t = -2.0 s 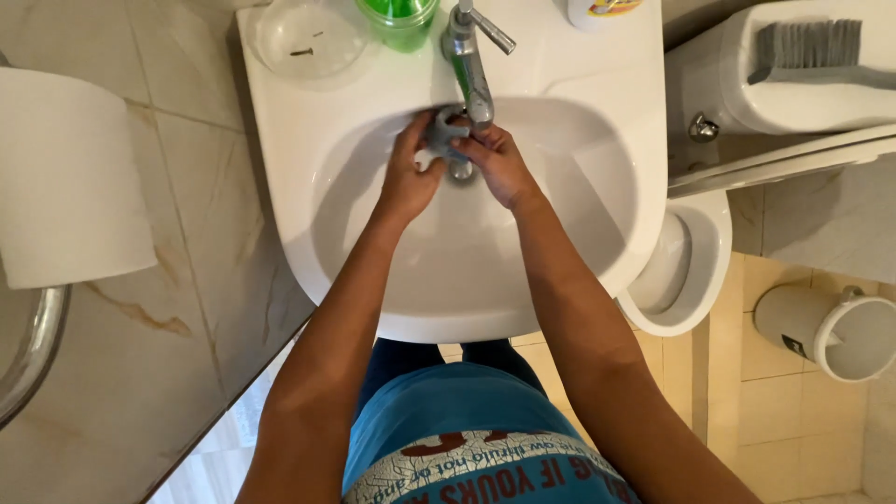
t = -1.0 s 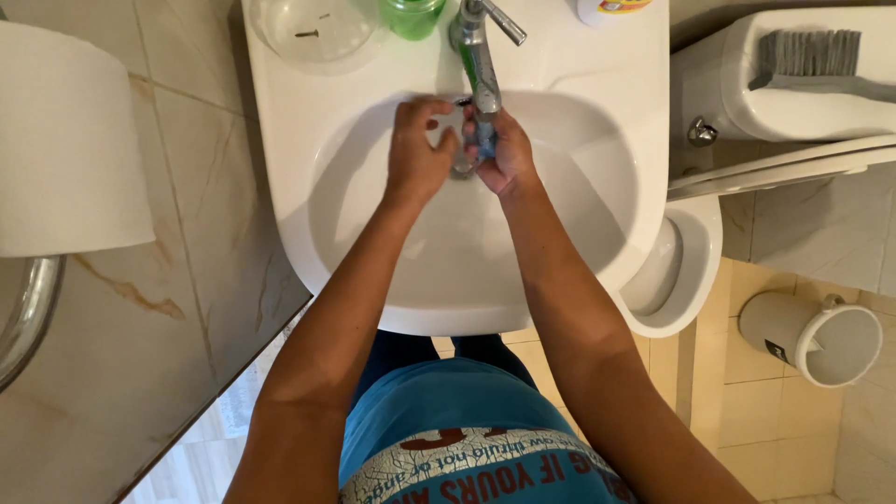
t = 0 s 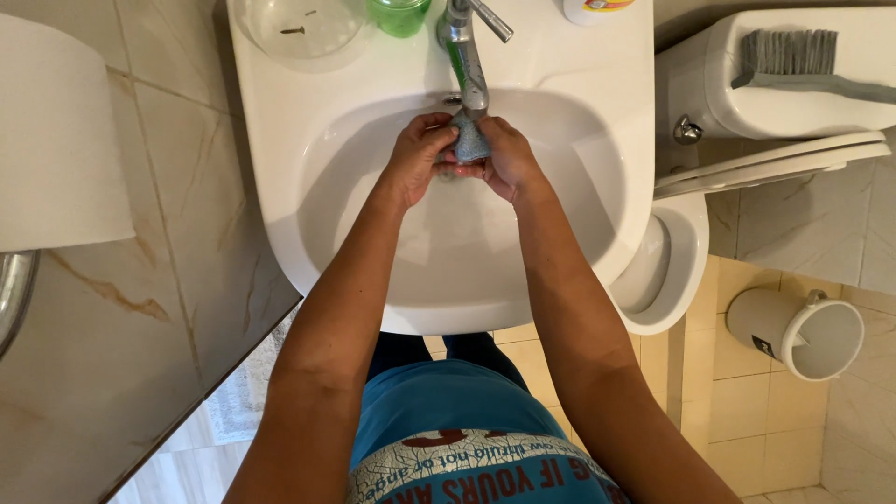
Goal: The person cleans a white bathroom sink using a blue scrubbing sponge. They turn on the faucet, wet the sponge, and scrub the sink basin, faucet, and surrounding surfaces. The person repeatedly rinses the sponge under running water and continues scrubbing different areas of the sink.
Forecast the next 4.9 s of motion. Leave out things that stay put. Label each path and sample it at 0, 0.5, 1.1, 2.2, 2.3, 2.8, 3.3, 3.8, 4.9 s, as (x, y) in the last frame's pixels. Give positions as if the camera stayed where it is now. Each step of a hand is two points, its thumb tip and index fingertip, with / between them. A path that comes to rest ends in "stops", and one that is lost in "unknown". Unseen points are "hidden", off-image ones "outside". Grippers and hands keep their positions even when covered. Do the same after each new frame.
blue scrubbing sponge: (469, 139) (469, 149) (463, 139) (500, 149) (494, 149) (466, 122) (480, 150) (468, 122) (490, 155)
chrome faucet lever handle: (491, 20) (491, 20) (509, 4) (490, 10) stops
left hand: (461, 129)/(449, 116) (458, 67)/(456, 60) (504, 12)/(502, 8) (497, 124)/(485, 113) (485, 131)/(475, 109) (463, 111)/(454, 97) (488, 159)/(482, 133) (466, 129)/(453, 107) (484, 188)/(481, 172)
right hand: (474, 113)/(467, 122) (463, 128)/(461, 128) (450, 114)/(465, 122) (517, 117)/(506, 138) (509, 114)/(502, 128) (473, 121)/(483, 114) (487, 112)/(454, 128) (479, 97)/(453, 107) (500, 135)/(481, 136)

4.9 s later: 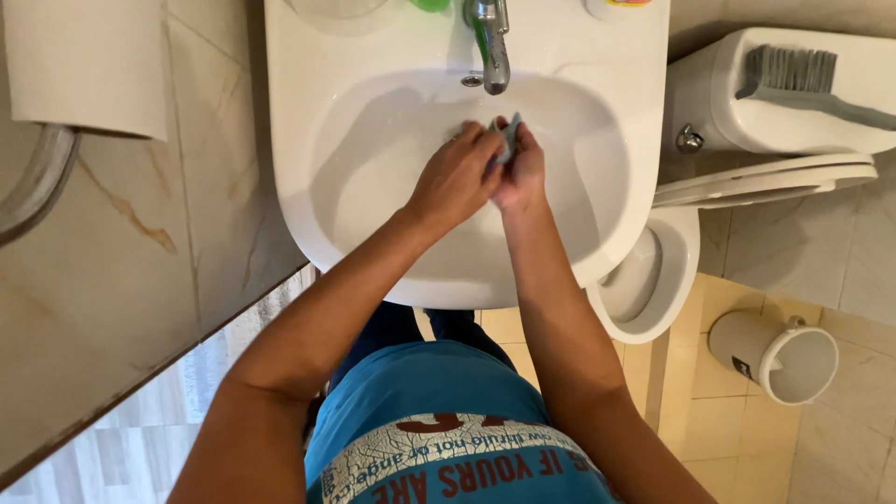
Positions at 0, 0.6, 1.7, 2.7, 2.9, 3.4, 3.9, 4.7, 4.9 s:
blue scrubbing sponge: (505, 139) (534, 161) (482, 212) (562, 232) (573, 239) (565, 230) stops
left hand: (499, 168)/(498, 151) (420, 167)/(427, 144) (411, 228)/(399, 222) (408, 235)/(399, 215) (428, 212)/(416, 192) (452, 161)/(459, 130) (456, 151)/(464, 137) (445, 127)/(451, 116) (458, 130)/(466, 129)
right hand: (516, 122)/(497, 121) (528, 142)/(530, 119) (482, 184)/(481, 223) (545, 224)/(552, 222) (557, 226)/(562, 226) (553, 219)/(560, 216) stops

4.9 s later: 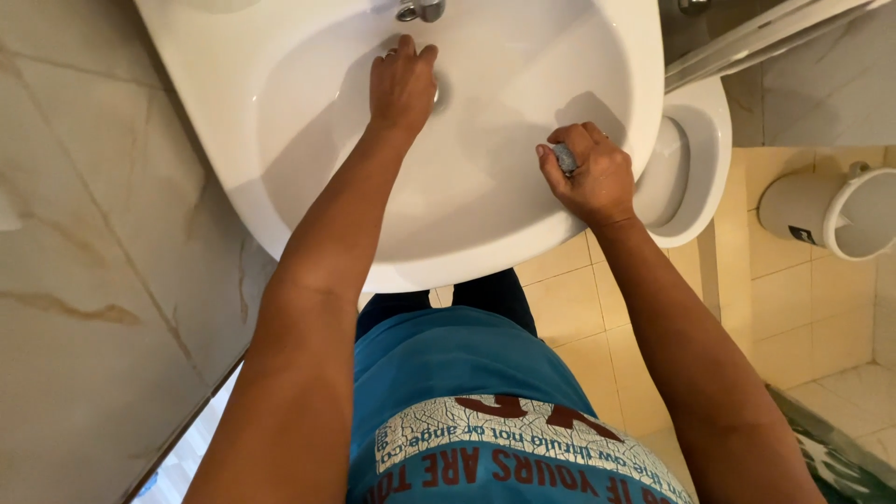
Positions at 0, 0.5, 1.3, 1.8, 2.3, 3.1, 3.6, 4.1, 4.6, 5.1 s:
left hand: (414, 74)/(422, 70) (408, 52)/(409, 57) (414, 118)/(420, 121) (403, 71)/(402, 79) (416, 78)/(421, 83) (328, 302)/(312, 305) (373, 246)/(337, 226) (336, 303)/(358, 287) (331, 297)/(336, 302) (318, 442)/(303, 441)

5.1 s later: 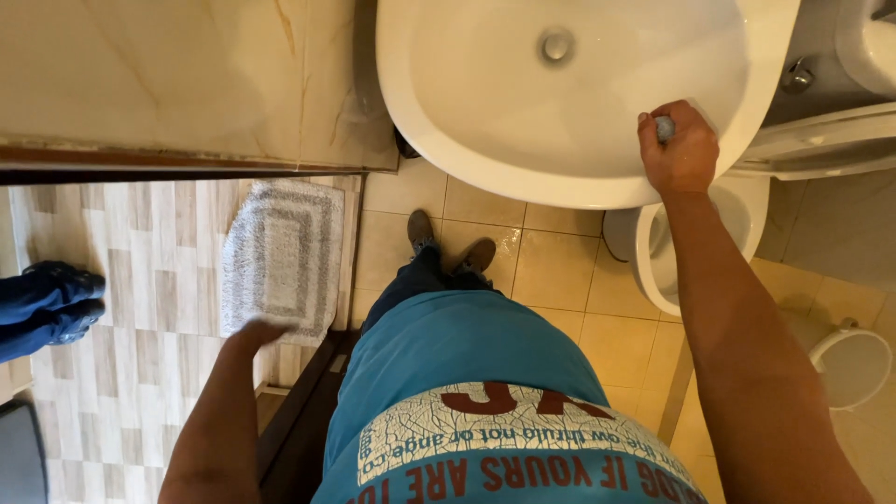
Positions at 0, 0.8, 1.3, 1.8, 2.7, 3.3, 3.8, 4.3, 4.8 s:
blue scrubbing sponge: (664, 127) (670, 118) (679, 110) (676, 108) (572, 154) (559, 162) (694, 153) (588, 158) outside
left hand: (301, 319)/(280, 319) (495, 110)/(489, 74) (485, 91)/(485, 41) (540, 56)/(553, 10) (484, 87)/(479, 66) (481, 68)/(476, 60) (484, 68)/(479, 63) (491, 66)/(496, 49) (422, 38)/(430, 6)
right hand: (644, 116)/(656, 118) (649, 113)/(673, 100) (661, 116)/(697, 89) (661, 117)/(686, 90) (569, 175)/(560, 157) (560, 181)/(541, 153) (670, 195)/(687, 157) (590, 182)/(576, 164) outside

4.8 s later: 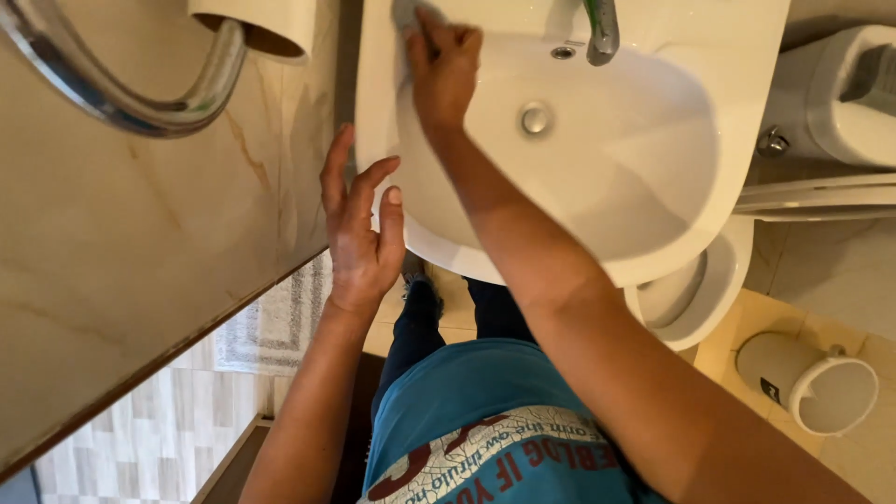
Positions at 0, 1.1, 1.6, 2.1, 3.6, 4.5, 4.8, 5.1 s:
blue scrubbing sponge: (409, 17) (629, 92) (436, 113) (597, 183) (605, 112) (514, 150) (458, 172) (585, 225)
left hand: (392, 188)/(398, 161) (456, 160)/(445, 128) (461, 162)/(448, 127) (460, 157)/(450, 140) (462, 161)/(449, 155) stops
right hand: (412, 35)/(421, 10) (645, 83)/(653, 98) (433, 128)/(435, 119) (584, 195)/(586, 179) (581, 156)/(590, 131) (490, 199)/(492, 188) (444, 208)/(434, 208) (567, 242)/(571, 232)

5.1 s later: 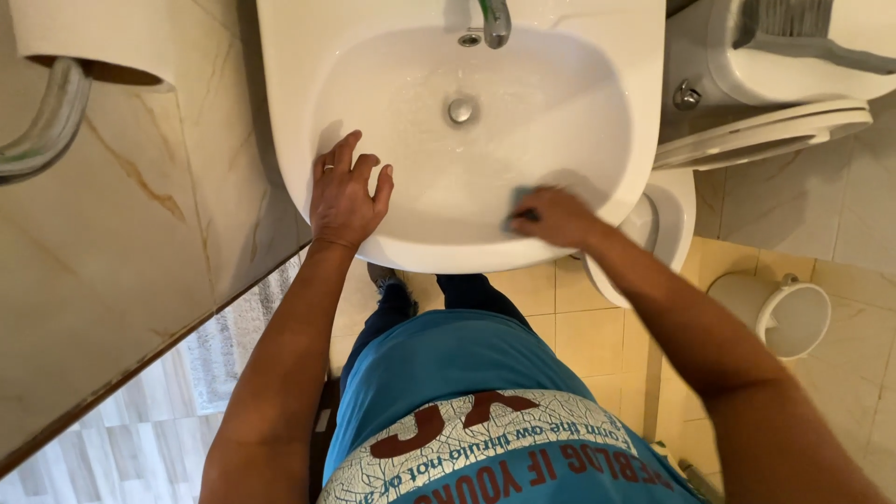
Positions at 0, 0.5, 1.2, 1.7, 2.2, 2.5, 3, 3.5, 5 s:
blue scrubbing sponge: (522, 207) (546, 172) (497, 81) (474, 66) (476, 79) (474, 77) (470, 73) (474, 72) (542, 123)
left hand: (389, 168)/(374, 162) (392, 152)/(385, 126) outside (412, 68)/(413, 50) (449, 83)/(465, 84) (452, 83)/(474, 94) (438, 80)/(456, 81) (448, 79)/(458, 81) outside
right hand: (508, 227)/(512, 216) (550, 174)/(552, 163) (493, 31)/(482, 41) (501, 24)/(454, 28) (495, 47)/(463, 20) (479, 44)/(469, 58) (456, 48)/(451, 38) (475, 25)/(452, 38) (528, 120)/(521, 113)

